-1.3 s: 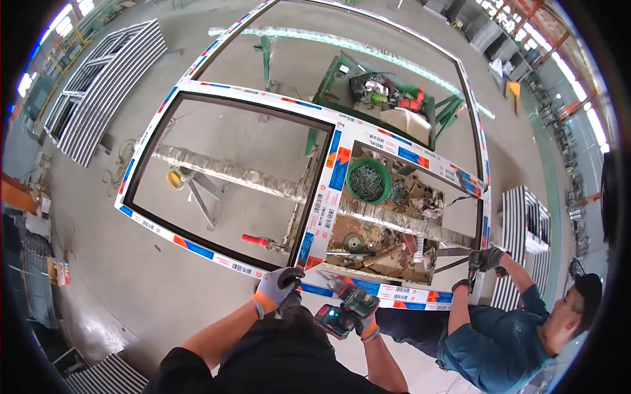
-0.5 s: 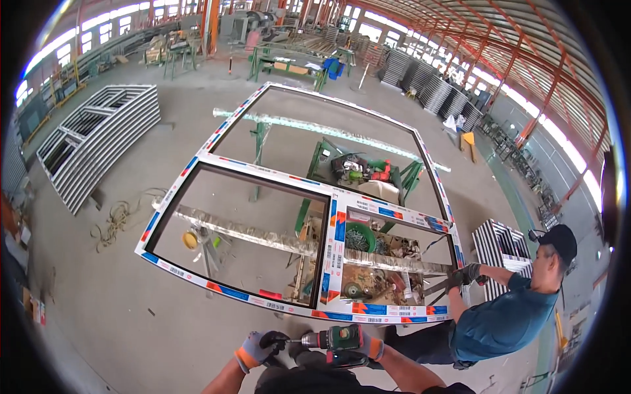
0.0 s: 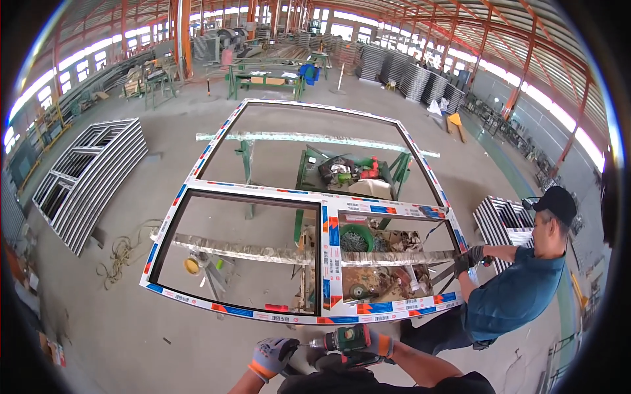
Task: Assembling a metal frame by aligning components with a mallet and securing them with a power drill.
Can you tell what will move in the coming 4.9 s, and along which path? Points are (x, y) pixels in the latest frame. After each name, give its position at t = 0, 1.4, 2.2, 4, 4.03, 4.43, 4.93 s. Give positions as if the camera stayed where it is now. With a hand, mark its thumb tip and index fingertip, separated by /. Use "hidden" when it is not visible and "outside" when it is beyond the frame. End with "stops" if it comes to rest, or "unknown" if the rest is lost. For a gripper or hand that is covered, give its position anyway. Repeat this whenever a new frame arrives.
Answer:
green cordless power drill: (348, 343) (379, 252) (366, 273) stops
left hand: (294, 350)/(298, 344) (365, 281)/(360, 277) (363, 303)/(354, 302) (366, 268)/(360, 267) stops
right hand: (345, 359)/(334, 345) (387, 256)/(383, 247) (376, 275)/(374, 262) (374, 279)/(375, 270) stops

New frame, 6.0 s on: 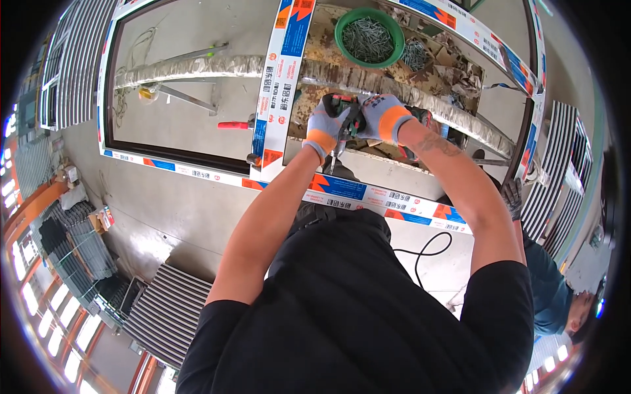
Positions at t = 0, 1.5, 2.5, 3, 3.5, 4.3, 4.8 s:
green cordless power drill: (350, 118) (364, 121) (372, 127) (367, 126) (364, 129) (368, 141) (371, 162)
left hand: (351, 108)/(342, 99) (319, 173)/(316, 164) (324, 180)/(318, 163) (321, 180)/(315, 170) (320, 188)/(315, 172) (313, 195)/(314, 181) (309, 197)/(311, 189)
right hand: (358, 131)/(368, 109) (368, 138)/(376, 110) (375, 134)/(367, 132) (377, 138)/(370, 135) (374, 144)/(362, 141) (369, 132)/(355, 140) (379, 171)/(365, 162)

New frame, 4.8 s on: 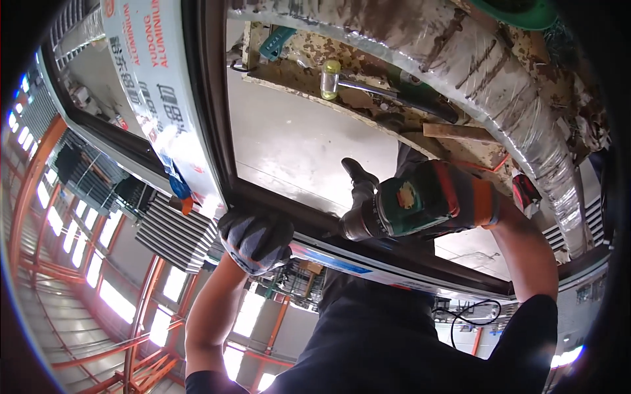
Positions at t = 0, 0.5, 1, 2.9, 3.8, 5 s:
green cordless power drill: (409, 202) (402, 203) (395, 204) (395, 185) (471, 159) hidden
left hand: (285, 239)/(288, 230) (283, 238)/(286, 230) (289, 240)/(288, 230) (309, 241)/(300, 223) (304, 231)/(297, 219) (253, 212)/(250, 207)
right hand: (413, 227)/(398, 199) (419, 232)/(390, 199) (424, 219)/(389, 172) (393, 181)/(361, 147) (453, 176)/(448, 150) (431, 226)/(450, 206)

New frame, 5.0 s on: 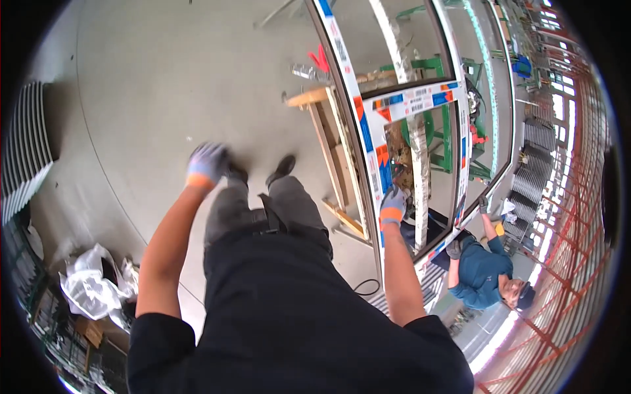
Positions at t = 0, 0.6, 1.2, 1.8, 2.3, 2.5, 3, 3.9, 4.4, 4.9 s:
large aluminium window frame with printed tape: (458, 91) (458, 91) (458, 91) (458, 91) (458, 91) (458, 91) (458, 91) (458, 91) (480, 72) (473, 82)
left hand: (226, 160)/(226, 154) (116, 149)/(120, 154) (105, 97)/(107, 99) unknown
right hand: (393, 188)/(394, 186) (359, 60)/(373, 51) outside outside outside outside outside outside stops

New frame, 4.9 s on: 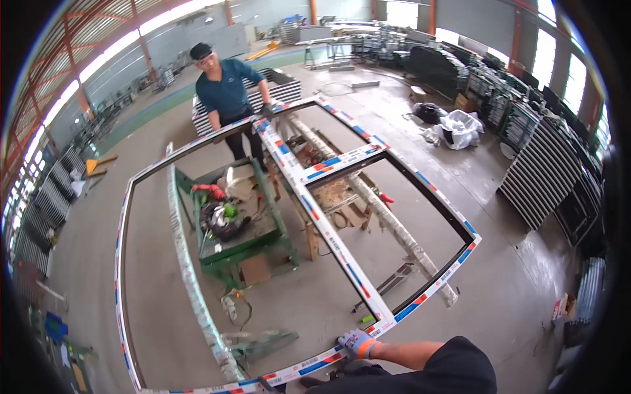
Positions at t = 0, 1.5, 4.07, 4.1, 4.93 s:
large aluminium window frame with printed tape: (298, 178) (300, 139) (269, 187) stops
left hand: (265, 373)/(272, 368) (47, 289)/(31, 242) outside outside outside
right hand: (347, 351)/(345, 343) (96, 305)/(58, 236) (431, 297)/(426, 298) (432, 303)/(427, 304) (264, 391)/(269, 388)

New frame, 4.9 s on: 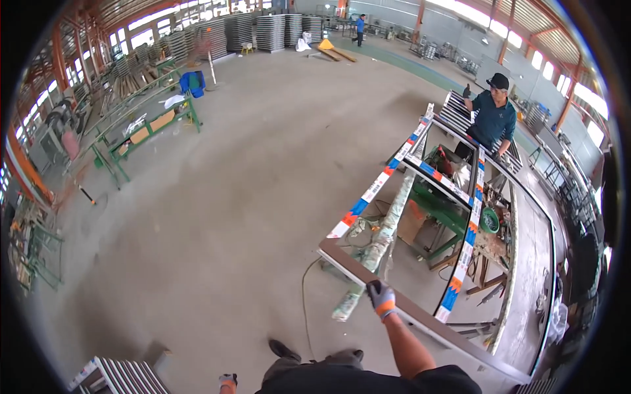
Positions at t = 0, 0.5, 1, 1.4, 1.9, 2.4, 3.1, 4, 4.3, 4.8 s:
stained white rag: hidden hidden hidden hidden hidden hidden (446, 189) (427, 159) (404, 163) (423, 179)
left hand: (227, 369)/(230, 372) (216, 281)/(216, 284) (207, 250)/(206, 255) (232, 182)/(231, 183) (278, 145)/(279, 145) (308, 135)/(306, 137) (335, 125)/(332, 125) (409, 127)/(409, 128) (420, 129)/(420, 132) (422, 127)/(421, 129)
right hand: (370, 285)/(371, 287) (365, 243)/(368, 246) (356, 200)/(361, 202) (362, 200)/(364, 206) (387, 168)/(390, 173) (410, 158)/(412, 163) (439, 181)/(442, 189) (421, 156)/(424, 160) (401, 160)/(402, 164) (425, 179)/(424, 183)

